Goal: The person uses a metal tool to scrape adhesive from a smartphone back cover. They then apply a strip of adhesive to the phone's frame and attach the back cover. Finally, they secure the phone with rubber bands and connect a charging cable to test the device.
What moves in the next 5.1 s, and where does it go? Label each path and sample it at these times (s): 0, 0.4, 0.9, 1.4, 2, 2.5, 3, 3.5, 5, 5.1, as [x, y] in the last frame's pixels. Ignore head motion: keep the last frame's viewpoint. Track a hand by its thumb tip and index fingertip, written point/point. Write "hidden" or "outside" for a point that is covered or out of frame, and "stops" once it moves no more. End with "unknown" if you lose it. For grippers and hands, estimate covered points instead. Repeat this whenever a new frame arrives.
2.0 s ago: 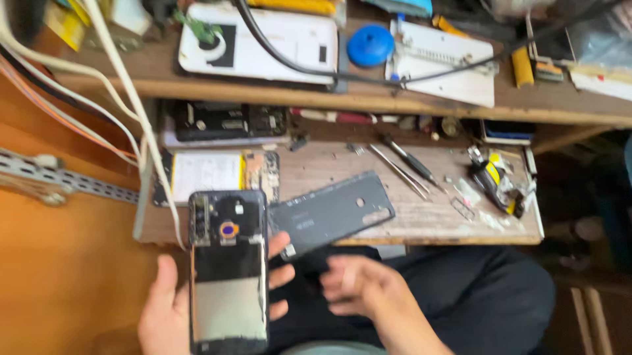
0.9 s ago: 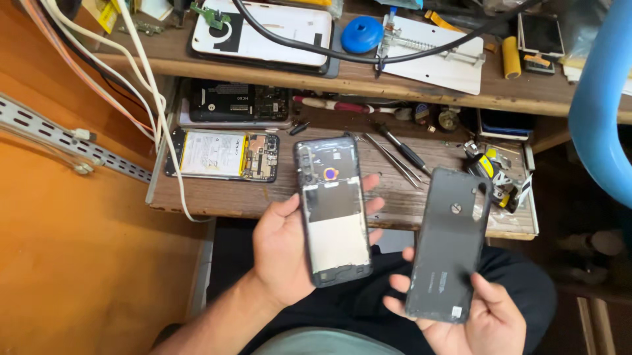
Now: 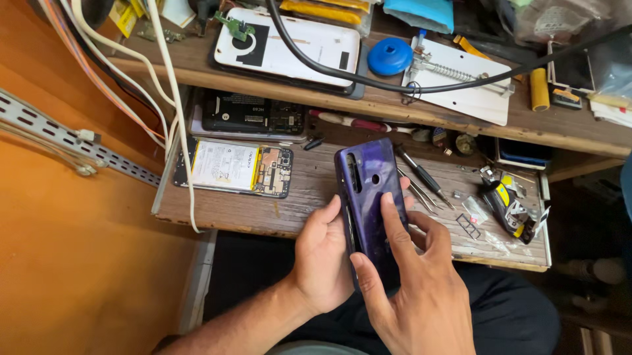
smartphone with black screen: [369, 217] [371, 217] [370, 217] [371, 216] [388, 257] [380, 307] [379, 275] [403, 243] [314, 200] [314, 202]
purple phone back cover: [376, 212] [373, 215] [371, 215] [370, 216] [385, 257] [377, 306] [376, 274] [389, 213] hidden hidden
left hand: [335, 195]/[396, 182] [335, 196]/[389, 177] [354, 207]/[396, 181] [377, 222]/[403, 173] [369, 252]/[369, 229] [355, 315]/[377, 292] [365, 264]/[389, 247] [312, 247]/[347, 224] [332, 243]/[339, 219] [333, 246]/[340, 221]
right hand: [355, 261]/[387, 196] [351, 263]/[384, 199] [347, 272]/[381, 202] [406, 264]/[395, 249] [428, 289]/[436, 268] [422, 291]/[416, 274] [423, 294]/[433, 261] [444, 276]/[459, 255] outside outside

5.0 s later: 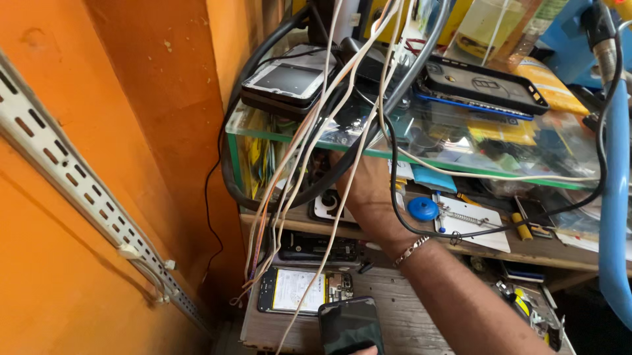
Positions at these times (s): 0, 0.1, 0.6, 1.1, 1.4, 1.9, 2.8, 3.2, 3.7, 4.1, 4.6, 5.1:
smartphone with black screen: [352, 331] [352, 333] outside outside outside outside stops
bunch of red and yellow rubber bands: hidden hidden hidden [405, 297] [420, 334] [415, 346] [416, 339] [416, 334] [406, 347] [409, 346] [406, 329] [390, 301]
left hand: outside/[376, 350] outside/[377, 353] outside outside outside outside/[386, 350] stops
right hand: [342, 163]/[343, 169] [338, 162]/[341, 165] [343, 160]/[351, 162] [410, 304]/[414, 292] [436, 340]/[435, 330] [428, 350]/[416, 333] [454, 354]/[443, 341] [424, 346]/[421, 339] outside/[419, 354] outside/[410, 352] [445, 351]/[417, 325] outside/[450, 350]

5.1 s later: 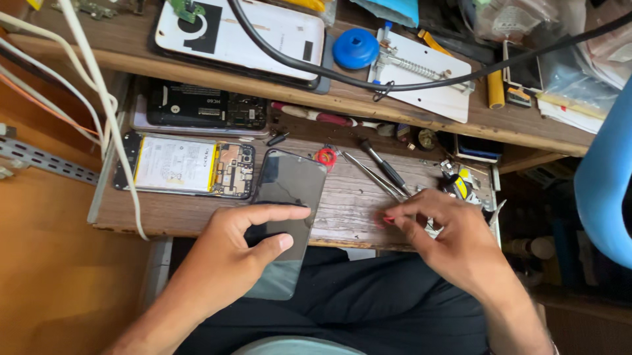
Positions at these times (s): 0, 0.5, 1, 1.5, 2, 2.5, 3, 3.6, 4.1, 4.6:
smartphone with black screen: [282, 225] [293, 228] [299, 228] [335, 232] [355, 237] [368, 269] [334, 276] [352, 298] [358, 302] [367, 308]
purple phone back cover: hidden hidden hidden hidden hidden [373, 266] [336, 275] [352, 298] [358, 302] [367, 308]
red rubber band: [389, 219] [380, 216] [373, 225] [352, 234] [386, 302] [432, 273] [423, 286] [406, 291] [427, 294] [459, 316]
left hand: [289, 240]/[305, 214] [297, 246]/[315, 222] [301, 246]/[319, 228] [352, 247]/[347, 240] [357, 277]/[357, 269] [318, 309]/[323, 296] [283, 323]/[328, 300] [327, 323]/[339, 305] [317, 329]/[296, 315] [315, 334]/[303, 320]
right hand: [401, 221]/[390, 209] [391, 222]/[385, 209] [383, 222]/[389, 217] [361, 245]/[369, 237] [448, 344]/[399, 330] outside/[413, 220] [395, 307]/[410, 236] [381, 301]/[384, 267] [394, 308]/[407, 269] [406, 318]/[429, 291]

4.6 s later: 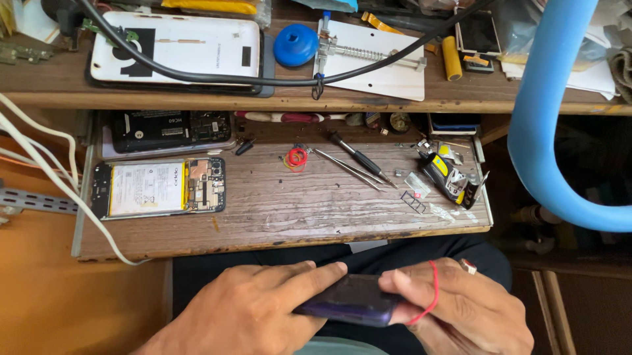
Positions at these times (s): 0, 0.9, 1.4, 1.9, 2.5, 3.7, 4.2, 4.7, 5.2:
smartphone with black screen: [344, 299] [327, 296] [291, 270] [303, 277] [363, 289] [367, 314] [345, 298] [335, 311] [335, 328]
purple phone back cover: [344, 299] [327, 296] hidden hidden hidden hidden hidden hidden [335, 328]
red rubber band: [433, 294] [387, 291] [333, 269] [354, 281] [346, 287] [342, 307] [336, 269] [339, 304] [356, 327]
left hand: [299, 331]/[286, 319] [295, 333]/[299, 320] [287, 294]/[310, 263] [299, 305]/[310, 284] [338, 319]/[353, 322] [294, 297]/[297, 295] [308, 255]/[317, 244] [324, 333]/[320, 256] [329, 351]/[326, 315]
right hand: [383, 303]/[395, 273] outside/[364, 255] [352, 314]/[367, 322] [401, 292]/[409, 276] [377, 310]/[369, 268] [390, 306]/[383, 284] [366, 275]/[356, 260] [391, 326]/[393, 306] outside/[405, 298]

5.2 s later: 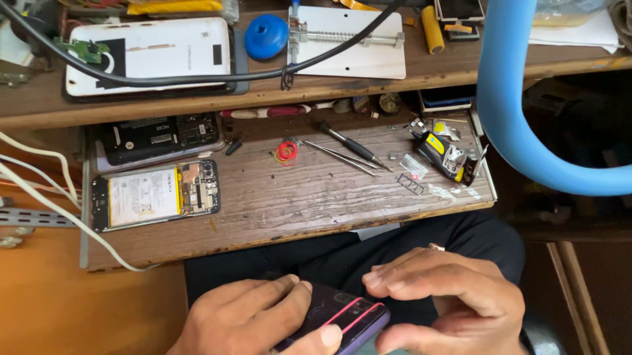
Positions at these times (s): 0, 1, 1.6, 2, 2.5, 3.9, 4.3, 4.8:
smartphone with black screen: [331, 318] [288, 304] [292, 314] [296, 300] [309, 260] [273, 272] stops
purple phone back cover: [331, 318] [288, 304] [292, 314] [296, 300] hidden hidden hidden hidden
red rubber band: [352, 316] [355, 330] [346, 333] [314, 283] [242, 256] hidden hidden [251, 336]
left hand: [326, 340]/[320, 305] [285, 306]/[326, 306] [295, 323]/[310, 304] [296, 325]/[251, 270] [260, 283]/[228, 270] [267, 299]/[280, 282] [262, 296]/[277, 278] [268, 292]/[280, 273]
right hand: [384, 343]/[395, 283] [394, 352]/[401, 324] [375, 343]/[389, 315] [321, 317]/[334, 256] [353, 261]/[349, 239] [286, 158]/[278, 153] [304, 154]/[270, 156] [310, 185]/[313, 177]

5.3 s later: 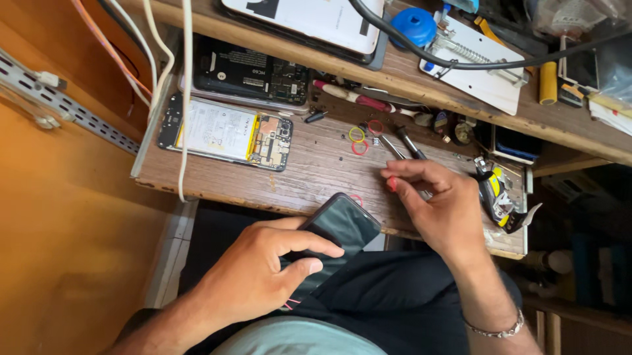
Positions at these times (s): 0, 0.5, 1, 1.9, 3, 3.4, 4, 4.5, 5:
smartphone with black screen: [326, 247] [349, 220] [386, 223] [414, 299] [449, 268] [443, 284] [436, 306] [395, 281] [381, 277]
red rubber band: [392, 183] [392, 246] [404, 279] [407, 304] [427, 275] [425, 280] [424, 289] [383, 258] [395, 261]
left hand: [315, 267]/[333, 251] [359, 272]/[359, 229] [373, 256]/[378, 254] [382, 322]/[418, 325] [430, 299]/[446, 299] [479, 339]/[487, 336] [400, 260]/[401, 264] [361, 239]/[366, 225] [383, 295]/[380, 227]
right hand: [394, 183]/[392, 168] [405, 249]/[412, 236] [427, 293]/[431, 306] [403, 326]/[406, 292] [450, 288]/[435, 267] [428, 313]/[437, 290] [443, 297]/[425, 287] [414, 269]/[396, 255] [437, 279]/[425, 282]

